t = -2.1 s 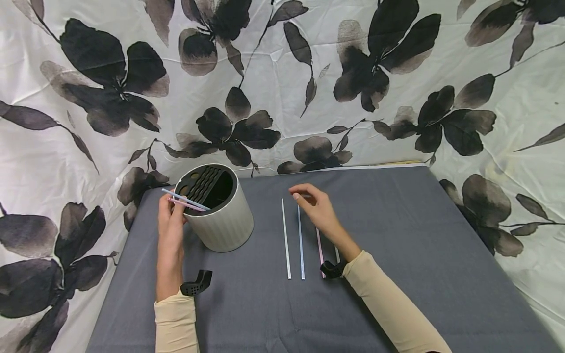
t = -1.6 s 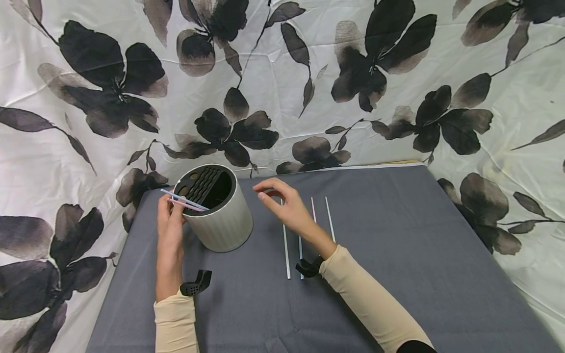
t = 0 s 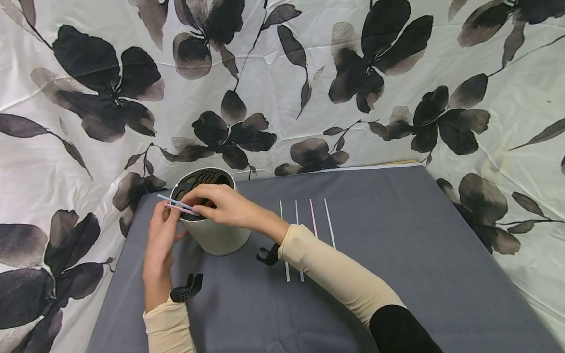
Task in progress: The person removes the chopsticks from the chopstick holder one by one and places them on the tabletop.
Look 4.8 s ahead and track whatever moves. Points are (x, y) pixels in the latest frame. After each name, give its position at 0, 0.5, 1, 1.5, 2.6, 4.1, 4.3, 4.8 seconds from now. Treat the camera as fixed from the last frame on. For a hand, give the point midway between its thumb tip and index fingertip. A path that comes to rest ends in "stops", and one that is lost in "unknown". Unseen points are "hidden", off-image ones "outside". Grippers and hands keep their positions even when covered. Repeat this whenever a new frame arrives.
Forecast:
blue chopstick: (181, 204) (185, 201) (202, 180) (225, 164) (286, 179) (347, 236) stops
right hand: (193, 207) (195, 205) (206, 179) (235, 150) (294, 158) (348, 215) stops

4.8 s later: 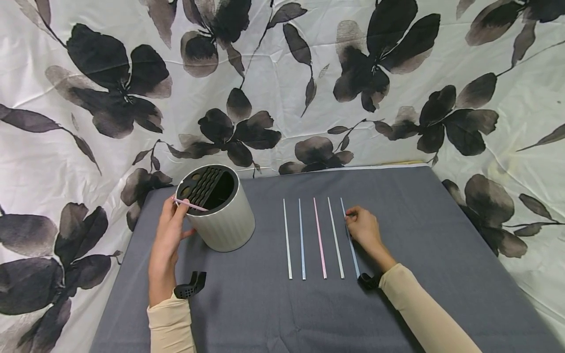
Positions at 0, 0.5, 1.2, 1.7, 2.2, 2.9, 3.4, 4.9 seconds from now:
pink chopstick: (192, 206) (192, 206) (192, 206) (192, 206) (192, 206) (192, 206) (199, 204) (232, 170)
right hand: (354, 215) (355, 211) (325, 199) (292, 197) (259, 197) (215, 200) (204, 208) (241, 159)

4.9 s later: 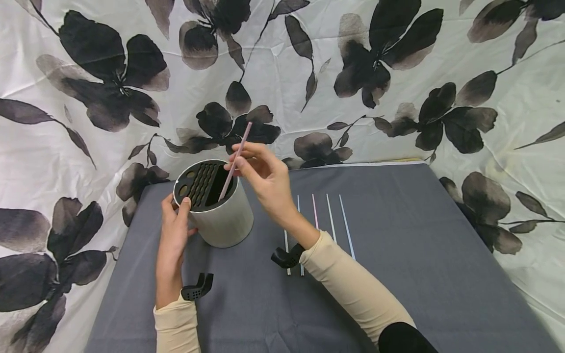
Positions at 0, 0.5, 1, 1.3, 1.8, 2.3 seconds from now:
pink chopstick: (233, 167) (277, 146) (308, 180) (330, 195) (354, 218) (363, 234)
right hand: (242, 155) (288, 132) (311, 158) (331, 172) (355, 194) (365, 212)

